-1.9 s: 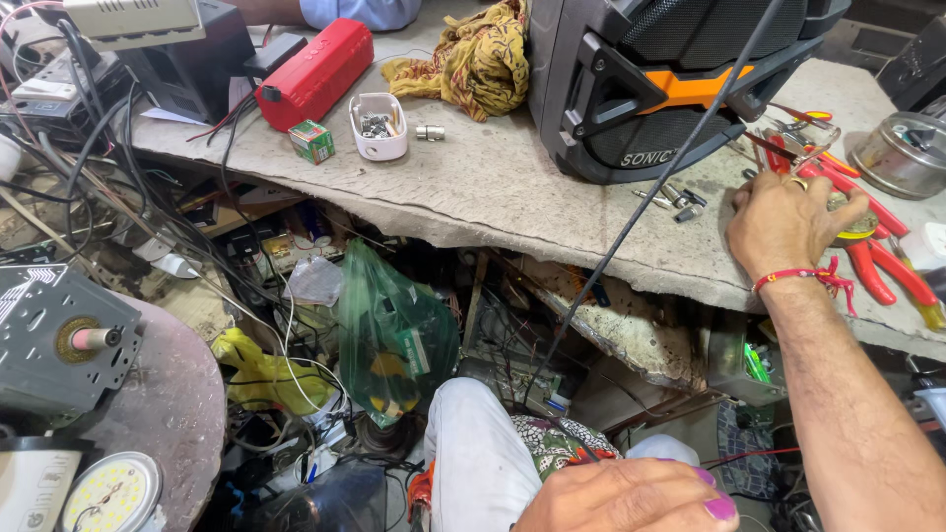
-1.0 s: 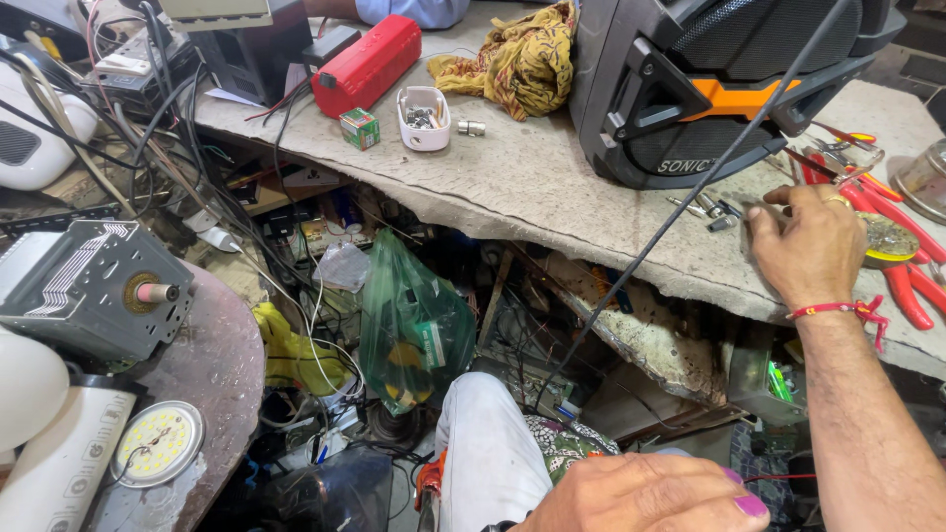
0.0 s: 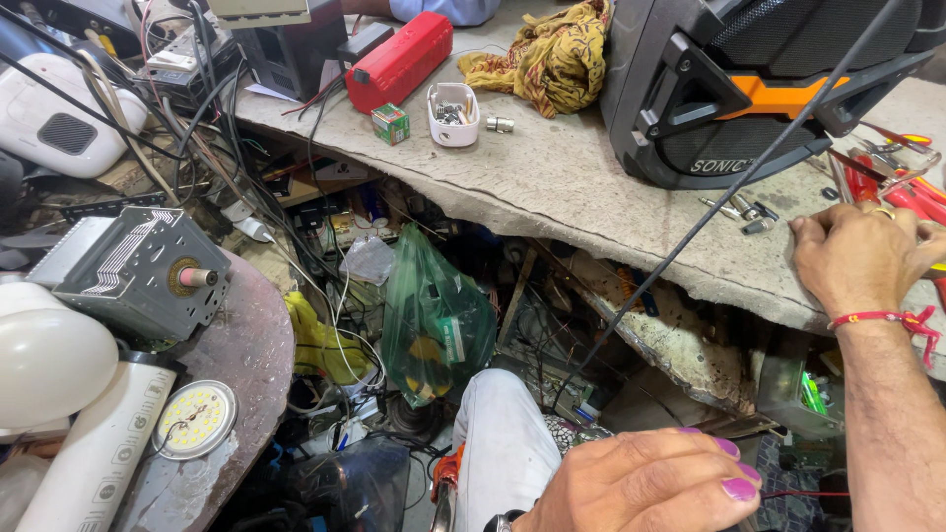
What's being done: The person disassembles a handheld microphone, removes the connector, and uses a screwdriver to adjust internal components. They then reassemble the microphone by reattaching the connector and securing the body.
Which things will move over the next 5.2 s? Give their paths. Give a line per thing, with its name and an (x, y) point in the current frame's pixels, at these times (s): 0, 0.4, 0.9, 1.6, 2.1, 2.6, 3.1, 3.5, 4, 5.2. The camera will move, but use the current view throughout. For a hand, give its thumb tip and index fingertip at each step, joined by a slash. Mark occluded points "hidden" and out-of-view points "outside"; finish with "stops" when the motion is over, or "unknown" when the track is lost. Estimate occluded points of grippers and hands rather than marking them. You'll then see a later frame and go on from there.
blue-grey handheld microphone: hidden (722, 528) outside outside outside outside stops
black cable with plug end: (624, 310) (627, 308) (661, 307) (666, 300) (676, 305) (681, 308) (680, 311) (678, 313) stops
left hand: (719, 509)/(737, 485) (718, 502)/(727, 465) (725, 497)/(738, 475) (731, 508)/(738, 480) (749, 502)/(758, 474) (754, 517)/(766, 490) (763, 529)/(773, 498) stops
right hand: (808, 235)/(817, 240) (806, 239)/(812, 240) (829, 229)/(835, 230) (799, 234)/(813, 247) (851, 238)/(833, 214) (862, 212)/(871, 212) (824, 221)/(853, 209) (831, 223)/(839, 215) (829, 235)/(836, 221) (817, 239)/(834, 239)

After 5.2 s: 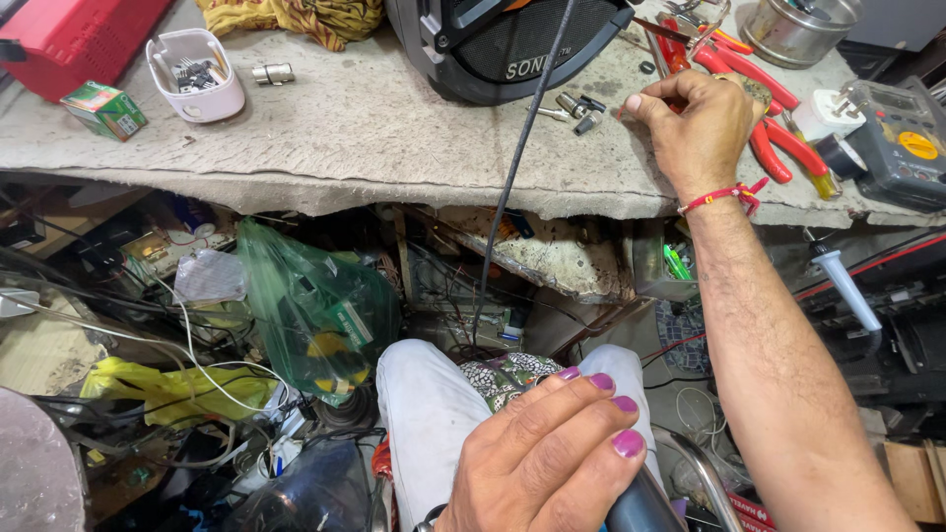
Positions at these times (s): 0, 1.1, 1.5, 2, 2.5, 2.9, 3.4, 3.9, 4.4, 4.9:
blue-grey handheld microphone: (641, 508) (561, 530) outside (600, 522) (617, 513) (626, 510) (628, 510) (629, 510) (658, 522) (675, 514)
black cable with plug end: (488, 254) (391, 312) (401, 302) (425, 292) (413, 290) (417, 291) (422, 288) (422, 291) (441, 294) (455, 292)
short red wire piece: (622, 108) (621, 83) (620, 84) (632, 62) (605, 81) (616, 76) (610, 88) (621, 79) (620, 112) (620, 112)
left hand: (630, 459)/(625, 441) (552, 495)/(540, 467) (549, 473)/(534, 472) (574, 474)/(571, 458) (604, 486)/(612, 458) (602, 491)/(613, 463) (609, 482)/(617, 459) (608, 482)/(620, 460) (627, 487)/(641, 470) (645, 483)/(659, 471)
right hand: (636, 104)/(650, 99) (634, 84)/(654, 89) (641, 96)/(640, 88) (659, 82)/(660, 72) (628, 69)/(643, 77) (644, 92)/(642, 78) (630, 90)/(647, 93) (654, 99)/(647, 86) (663, 69)/(685, 47) (648, 207)/(658, 194)

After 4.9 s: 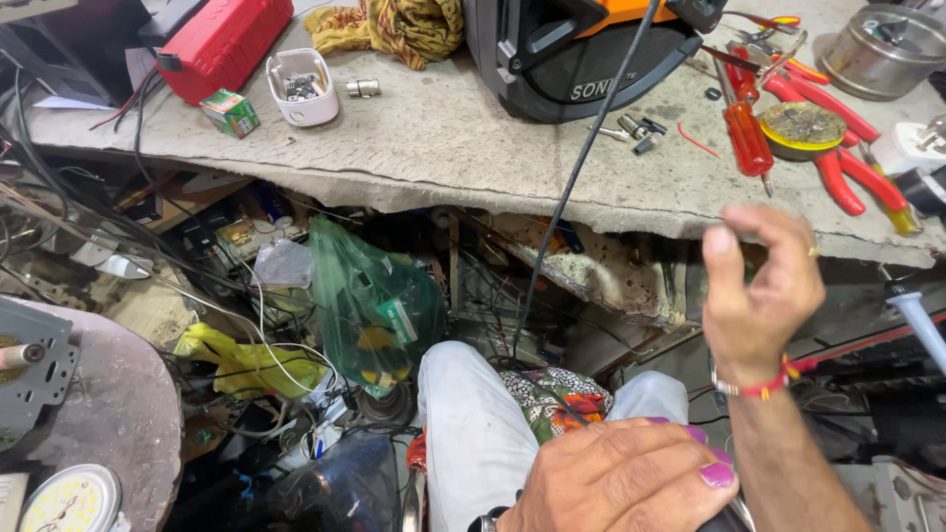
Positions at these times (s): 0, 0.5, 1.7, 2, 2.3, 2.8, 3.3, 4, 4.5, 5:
blue-grey handheld microphone: (729, 522) (801, 531) (756, 375) (757, 377) (760, 375) (893, 420) (841, 209) (739, 134) (707, 141) (707, 141)
black cable with plug end: (531, 293) (582, 306) (570, 314) (565, 310) (566, 307) (550, 317) (536, 318) (529, 311) (519, 321) (508, 323)
left hand: (699, 492)/(715, 476) (727, 519)/(750, 440) (694, 461)/(686, 469) (685, 462)/(678, 452) (686, 461)/(677, 452) (663, 496)/(647, 493) (582, 462)/(587, 452) (553, 442)/(565, 426) (544, 440)/(558, 420) (538, 438)/(549, 415)
right hand: (721, 236)/(732, 224) outside/(755, 444) (805, 389)/(722, 348) (771, 395)/(727, 353) (806, 402)/(737, 356) (936, 431)/(863, 401) (819, 248)/(877, 191) (719, 158)/(734, 122) (681, 308)/(707, 262) (485, 457)/(447, 452)

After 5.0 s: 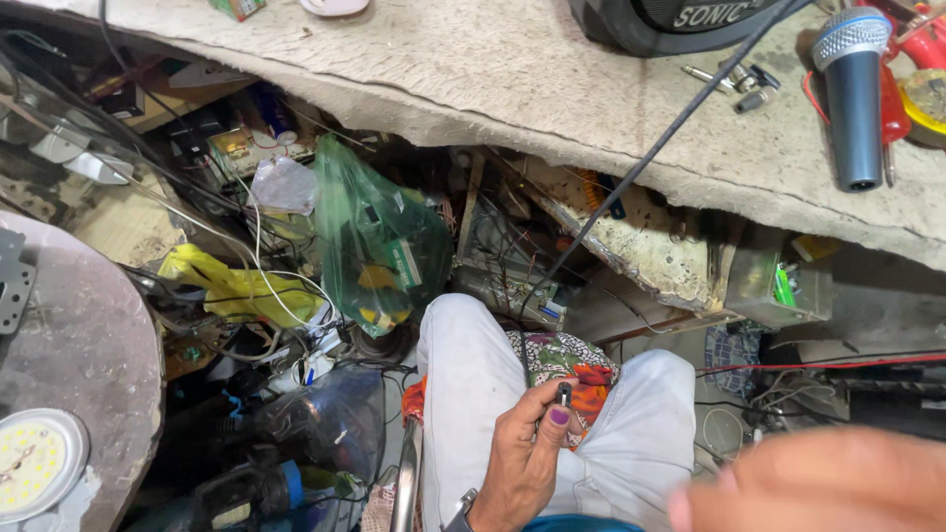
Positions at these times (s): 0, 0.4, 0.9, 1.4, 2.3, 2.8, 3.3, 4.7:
silver metal connector shell: outside outside outside (517, 355) (481, 342) (505, 382) (534, 399) (549, 410)
black cable with plug end: (541, 284) (551, 265) (537, 268) (551, 246) (577, 194) (556, 247) (531, 310) (547, 312)
left hand: (560, 413)/(572, 387) (536, 390)/(547, 368) (466, 363)/(512, 358) (519, 362)/(538, 348) (487, 344)/(487, 330) (484, 367)/(511, 367) (522, 388)/(544, 386) (529, 381)/(555, 402)
right hand: (572, 475)/(539, 476) (421, 19)/outside (381, 8)/outside (532, 366)/(529, 340) (497, 377)/(483, 354) unknown

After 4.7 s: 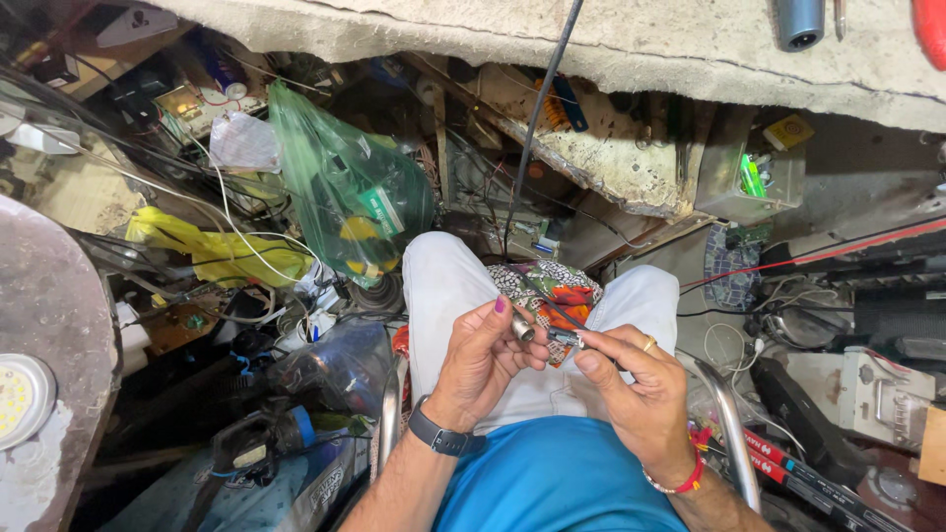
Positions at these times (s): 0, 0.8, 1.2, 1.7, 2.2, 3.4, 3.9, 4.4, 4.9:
silver metal connector shell: (522, 328) (535, 332) (540, 327) (550, 335) (547, 333) (554, 348) (591, 383) (585, 383) (594, 377)
black cable with plug end: (508, 229) (514, 235) (504, 241) (497, 243) (492, 246) (499, 242) (500, 238) (497, 244) (484, 251)
left hand: (497, 301)/(527, 319) (513, 305)/(539, 326) (521, 305)/(545, 322) (531, 312)/(546, 330) (532, 310)/(545, 335) (564, 363)/(563, 342) (595, 397)/(587, 366) (594, 401)/(588, 366) (590, 394)/(582, 361)
right hand: (580, 358)/(581, 336) (559, 360)/(561, 337) (562, 355)/(566, 340) (574, 354)/(574, 339) (563, 353)/(567, 342) (577, 371)/(577, 355) (592, 373)/(590, 358) (589, 381)/(591, 362) (599, 372)/(601, 353)

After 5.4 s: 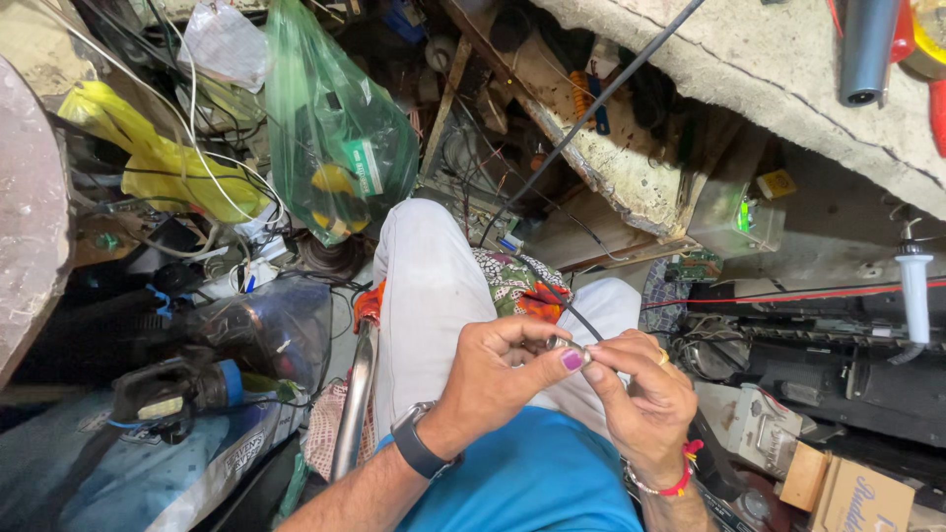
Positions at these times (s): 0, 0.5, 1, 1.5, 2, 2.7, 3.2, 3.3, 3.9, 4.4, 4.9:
silver metal connector shell: (568, 347) (567, 353) (551, 350) (550, 341) (524, 330) (519, 368) (514, 366) (516, 359) (518, 362) (521, 366) (528, 369)
black cable with plug end: (489, 228) (497, 229) (511, 224) stops
left hand: (571, 357)/(571, 340) (560, 353)/(567, 345) (550, 348)/(557, 339) (542, 335)/(550, 333) (517, 325)/(524, 320) (539, 374)/(536, 364) (540, 371)/(535, 367) (539, 371)/(537, 359) (525, 379)/(533, 356) (527, 384)/(536, 361) (532, 387)/(545, 365)
right hand: (585, 367)/(594, 354) (581, 374)/(591, 350) (571, 368)/(573, 358) (578, 369)/(571, 337) (555, 379)/(563, 347) (539, 399)/(544, 346) (542, 401)/(554, 362) (546, 383)/(551, 354) (553, 378)/(562, 353) (555, 387)/(560, 362) (564, 392)/(552, 361)

